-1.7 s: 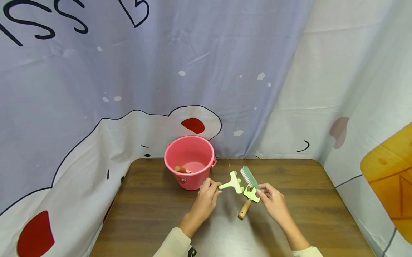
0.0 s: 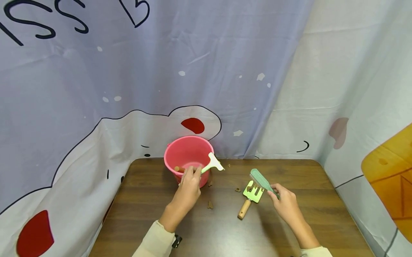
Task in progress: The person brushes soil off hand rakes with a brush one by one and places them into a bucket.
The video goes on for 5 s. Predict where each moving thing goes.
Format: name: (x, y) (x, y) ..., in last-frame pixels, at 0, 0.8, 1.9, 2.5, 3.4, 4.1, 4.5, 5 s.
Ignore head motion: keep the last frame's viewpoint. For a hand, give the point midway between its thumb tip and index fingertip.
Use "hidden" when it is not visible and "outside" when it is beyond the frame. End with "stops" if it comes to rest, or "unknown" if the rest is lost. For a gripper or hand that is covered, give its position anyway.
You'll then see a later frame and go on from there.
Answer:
green cleaning brush: (263, 181) (264, 185) (263, 188) (271, 189) (276, 188) (277, 188) (279, 188) (280, 188)
light green T-shaped hand rake: (206, 168) (189, 158) (195, 163) (194, 169) hidden (189, 169) stops
left hand: (200, 172) (187, 165) (192, 163) (193, 166) (198, 155) (211, 168) (222, 179) (232, 187)
right hand: (268, 188) (268, 192) (268, 195) (275, 196) (281, 195) (282, 195) stops

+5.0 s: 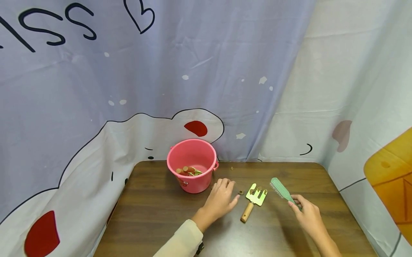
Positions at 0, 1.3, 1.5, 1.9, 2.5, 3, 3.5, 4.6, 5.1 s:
green cleaning brush: (283, 191) (278, 196) (279, 196) (278, 196) (280, 198) (281, 199) (275, 198) (246, 186) (238, 186)
light green three-prong hand fork with wooden handle: (254, 201) (255, 201) (255, 201) (252, 199) (246, 198) (243, 197) (232, 189) (228, 185) (228, 185)
left hand: (235, 189) (253, 203) (253, 205) (244, 203) (237, 199) (234, 195) (225, 187) (220, 184) (220, 184)
right hand: (288, 198) (283, 203) (283, 203) (283, 204) (284, 206) (285, 207) (280, 206) (251, 192) (243, 193)

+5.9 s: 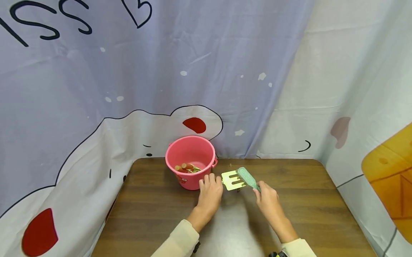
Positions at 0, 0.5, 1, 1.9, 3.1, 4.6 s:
green cleaning brush: (249, 179) (250, 178) (239, 185) (251, 180) (242, 184) (239, 184)
right hand: (254, 187) (255, 185) (244, 192) (255, 188) (246, 191) (245, 192)

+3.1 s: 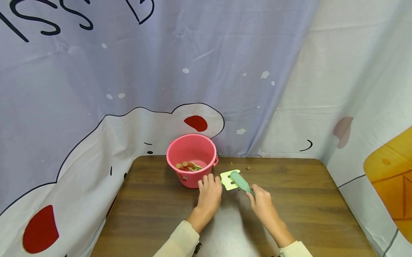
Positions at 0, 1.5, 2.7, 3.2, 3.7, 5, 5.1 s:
green cleaning brush: (243, 183) (240, 184) (245, 180) (242, 184) (254, 182) (257, 186) (258, 185)
right hand: (247, 190) (246, 191) (250, 187) (248, 191) (258, 188) (263, 192) (264, 192)

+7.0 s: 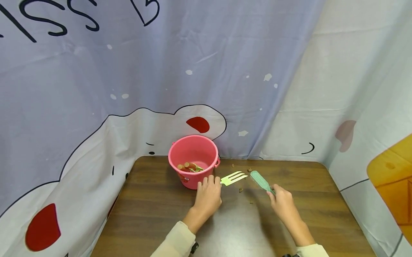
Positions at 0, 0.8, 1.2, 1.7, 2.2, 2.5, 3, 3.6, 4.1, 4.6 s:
green cleaning brush: (262, 182) (263, 180) (262, 179) (250, 181) (235, 184) (238, 183) (246, 182) (252, 180) (252, 179) (244, 184)
right hand: (268, 189) (268, 188) (267, 187) (256, 189) (242, 192) (244, 191) (252, 190) (258, 189) (258, 188) (250, 192)

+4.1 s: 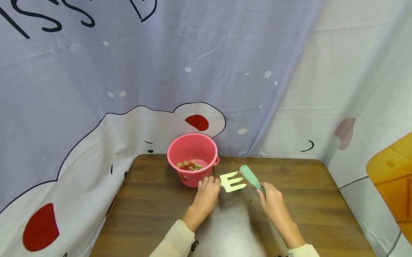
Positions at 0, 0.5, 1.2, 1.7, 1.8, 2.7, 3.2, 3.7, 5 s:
green cleaning brush: (252, 178) (243, 182) (256, 178) (245, 180) (241, 182) (252, 179) (255, 177) (244, 180) (246, 183)
right hand: (257, 186) (250, 190) (262, 186) (252, 188) (248, 189) (258, 188) (260, 185) (250, 188) (253, 191)

